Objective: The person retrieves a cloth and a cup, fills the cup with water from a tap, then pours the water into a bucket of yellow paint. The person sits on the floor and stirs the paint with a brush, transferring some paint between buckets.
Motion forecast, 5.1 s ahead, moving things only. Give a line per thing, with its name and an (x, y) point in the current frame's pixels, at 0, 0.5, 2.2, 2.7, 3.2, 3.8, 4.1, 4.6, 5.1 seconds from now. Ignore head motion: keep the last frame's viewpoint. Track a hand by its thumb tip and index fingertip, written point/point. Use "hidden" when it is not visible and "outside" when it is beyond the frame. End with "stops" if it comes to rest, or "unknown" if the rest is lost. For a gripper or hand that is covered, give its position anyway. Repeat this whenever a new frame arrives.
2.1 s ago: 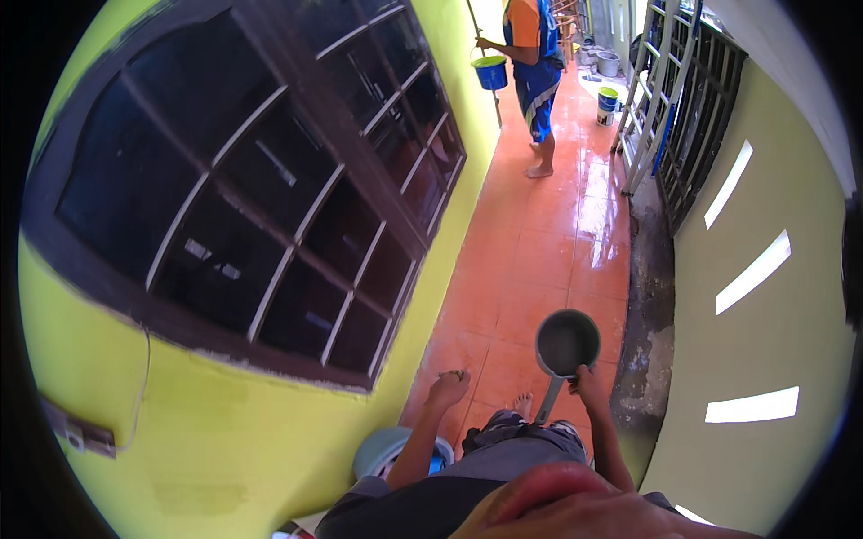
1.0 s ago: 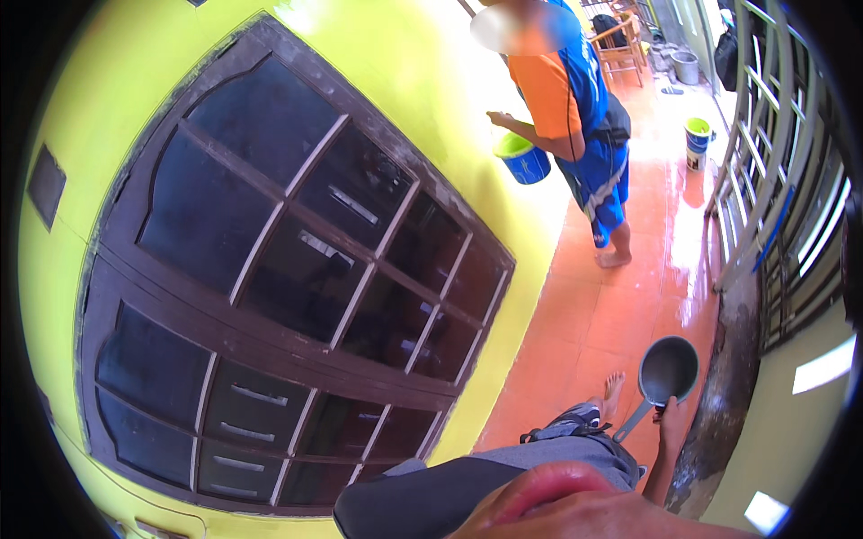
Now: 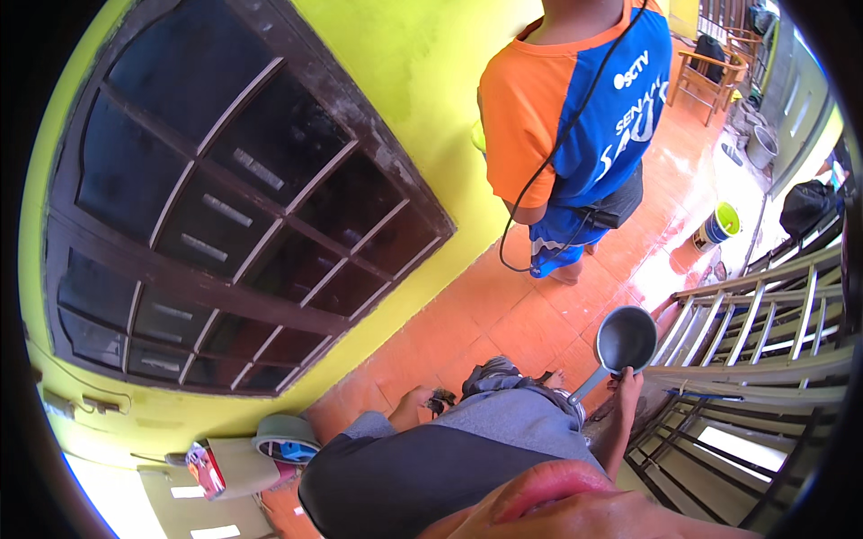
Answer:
gray plastic water dipper: (626, 340) (617, 338) (680, 334) (715, 268) (727, 220) (734, 169) (731, 149) (742, 150) (746, 165)
paint-stained blue cloth: (440, 400) (447, 373) (491, 343) (565, 294) (579, 279) (606, 193) (614, 158) (681, 104) (699, 107)
left hand: (440, 391)/(442, 395) (439, 376)/(442, 373) (488, 334)/(483, 341) (563, 286)/(559, 294) (581, 274)/(575, 281) (615, 222)/(610, 232) (617, 146)/(607, 152) (681, 100)/(678, 103) (699, 102)/(699, 107)
right hand: (627, 368)/(622, 367) (618, 364)/(612, 366) (674, 362)/(668, 360) (718, 288)/(712, 290) (733, 238)/(727, 239) (741, 177)/(736, 179) (733, 157)/(729, 159) (737, 157)/(734, 157) (731, 168)/(730, 169)

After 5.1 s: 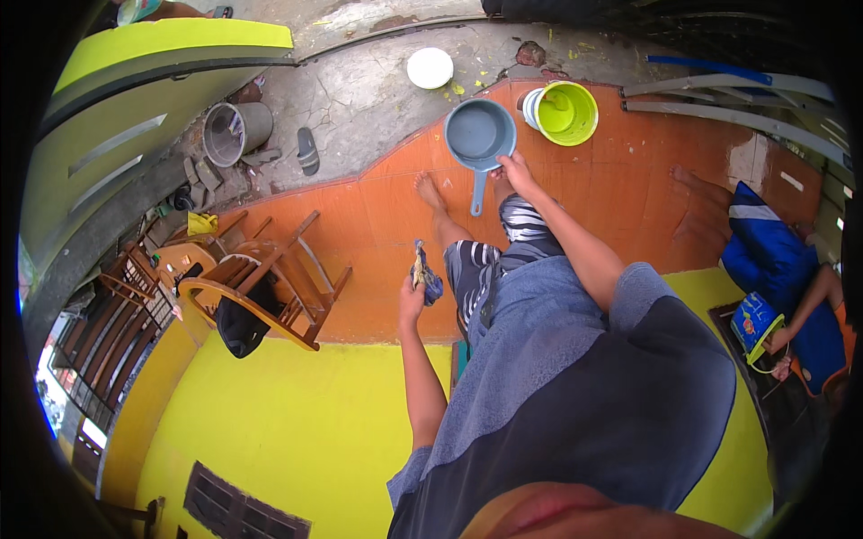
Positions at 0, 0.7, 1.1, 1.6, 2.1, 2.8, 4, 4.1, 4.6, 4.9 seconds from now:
gray plastic water dipper: (480, 135) (495, 138) (494, 131) (499, 113) (507, 120) stops
paint-stained blue cloth: (425, 275) (401, 243) (411, 235) (419, 231) (420, 230) (575, 242) (831, 237) (829, 229) (796, 225) (631, 312)
left hand: (421, 283)/(422, 275) (400, 251)/(400, 255) (412, 249)/(407, 255) (419, 246)/(414, 250) (417, 244)/(413, 251) (579, 260)/(575, 255) unknown
right hand: (498, 157)/(494, 155) (493, 160)/(492, 158) (490, 150)/(490, 147) (489, 132)/(490, 131) (495, 134)/(498, 133) (572, 252)/(550, 247) (830, 217)/(828, 193) (834, 208)/(825, 185) (814, 205)/(788, 190) (658, 299)/(637, 302)

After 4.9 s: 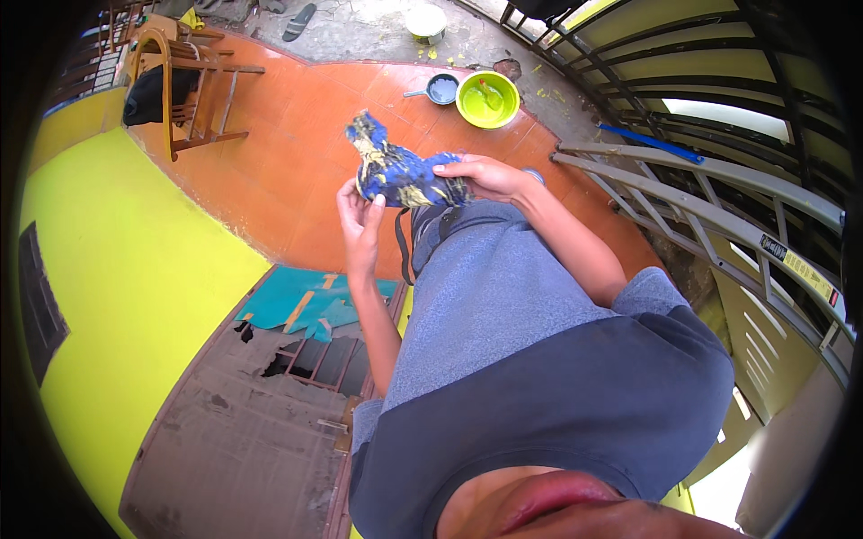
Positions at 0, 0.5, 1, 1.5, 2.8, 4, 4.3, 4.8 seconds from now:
paint-stained blue cloth: (402, 171) (312, 120) (273, 53) (251, 56) (245, 80) (333, 41) (341, 40) (350, 33)
large open bucket of yellow paint: (487, 100) (487, 100) (487, 100) (487, 100) (460, 79) (363, 14) (374, 21) (383, 26)
paint-covered paintbrush: (489, 94) (489, 94) (489, 94) (489, 94) (489, 94) (489, 94) (489, 94) (404, 49)
left hand: (383, 197)/(362, 174) (304, 134)/(301, 136) (245, 69)/(250, 64) (268, 41)/(265, 51) (262, 66)/(247, 78) (342, 27)/(338, 37) (352, 29)/(346, 37) (362, 28)/(354, 31)
right hand: (435, 169)/(417, 175) (318, 98)/(312, 113) (300, 44)/(296, 52) (387, 111)/(386, 109) (431, 93)/(436, 98) (354, 26)/(352, 33) (365, 26)/(366, 31) (377, 40)/(377, 39)

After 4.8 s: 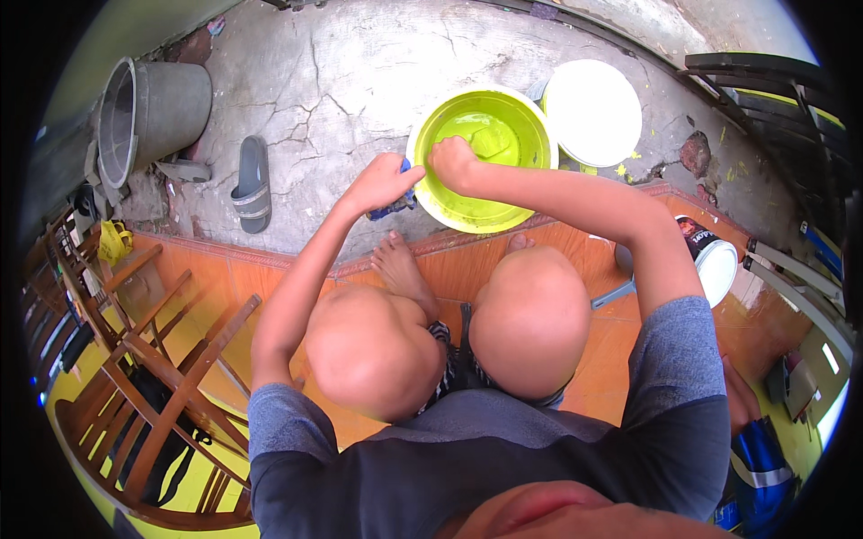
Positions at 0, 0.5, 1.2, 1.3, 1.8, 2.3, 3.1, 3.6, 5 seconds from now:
paint-stained blue cloth: (394, 197) (394, 195) (393, 137) (415, 131) (419, 127) (387, 151) (390, 140) (391, 141) (395, 146)
paint-covered paintbrush: (483, 143) (482, 136) (548, 165) (558, 168) (583, 193) (567, 187) (547, 176) (587, 188) (613, 184)
left hand: (417, 173)/(399, 184) (414, 168)/(408, 175) (435, 133)/(434, 115) (437, 125)/(439, 104) (445, 124)/(450, 106) (386, 105)/(414, 109) (405, 136)/(401, 133) (407, 136)/(406, 137) (410, 141)/(411, 139)
right hand: (451, 170)/(446, 165) (445, 175)/(454, 158) (558, 182)/(558, 163) (563, 186)/(570, 170) (579, 209)/(585, 200) (572, 206)/(588, 198) (563, 184)/(577, 207) (597, 194)/(608, 224) (622, 218)/(618, 214)

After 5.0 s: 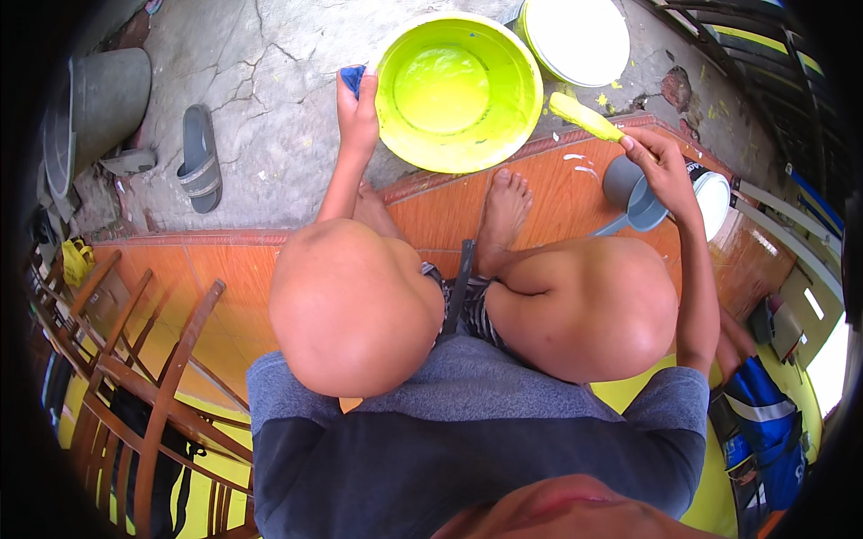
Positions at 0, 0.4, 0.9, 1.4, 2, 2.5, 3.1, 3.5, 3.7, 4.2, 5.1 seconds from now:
paint-stained blue cloth: (352, 80) (350, 81) (342, 84) (342, 85) (349, 84) (357, 84) (352, 84) (340, 84) (341, 84) (351, 83) (372, 80)
paint-covered paintbrush: (589, 119) (547, 107) (646, 106) (647, 74) (685, 60) (777, 88) (652, 51) (574, 41) (575, 41) (576, 42) (556, 91)
white paint bucket lid: (576, 36) (576, 36) (576, 36) (577, 31) (598, 23) (702, 69) (620, 77) stops
left hand: (369, 72)/(369, 71) (366, 73)/(367, 74) (359, 80)/(361, 75) (360, 79)/(365, 79) (364, 78)/(370, 75) (373, 80)/(377, 80) (366, 81)/(373, 79) (355, 82)/(363, 76) (355, 83)/(362, 76) (364, 79)/(374, 79) (389, 68)/(383, 70)
right hand: (621, 140)/(613, 138) (574, 108)/(573, 141) (661, 138)/(638, 148) (600, 80)/(608, 100) (631, 60)/(645, 76) (729, 74)/(744, 92) (631, 61)/(641, 73) (595, 43)/(597, 54) (559, 24)/(560, 28) (604, 50)/(601, 59) (589, 119)/(581, 97)

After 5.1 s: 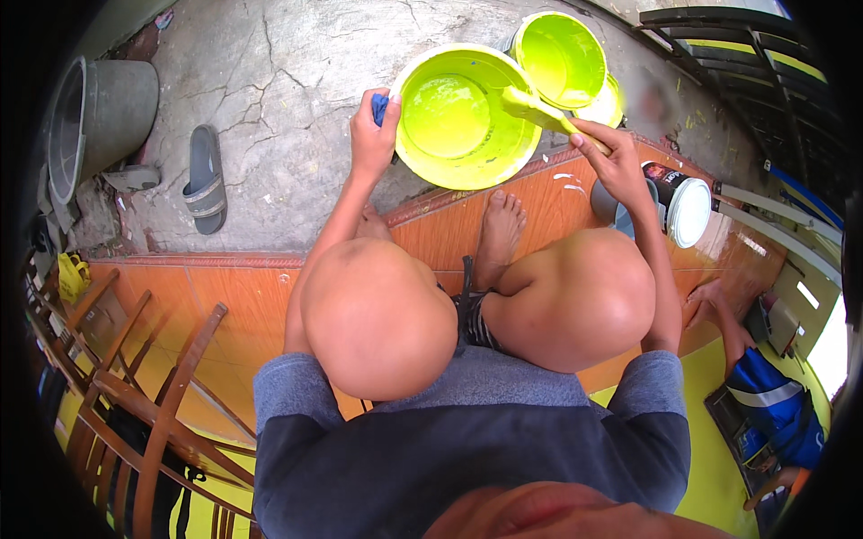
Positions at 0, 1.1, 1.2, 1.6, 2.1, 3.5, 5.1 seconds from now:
paint-covered paintbrush: (546, 115) (561, 126) (565, 128) (535, 122) (562, 128) (548, 125) (577, 73)
right hand: (576, 138)/(568, 119) (615, 146)/(595, 131) (612, 152)/(596, 133) (565, 126)/(563, 133) (594, 132)/(602, 147) (581, 141)/(572, 124) (611, 82)/(598, 89)

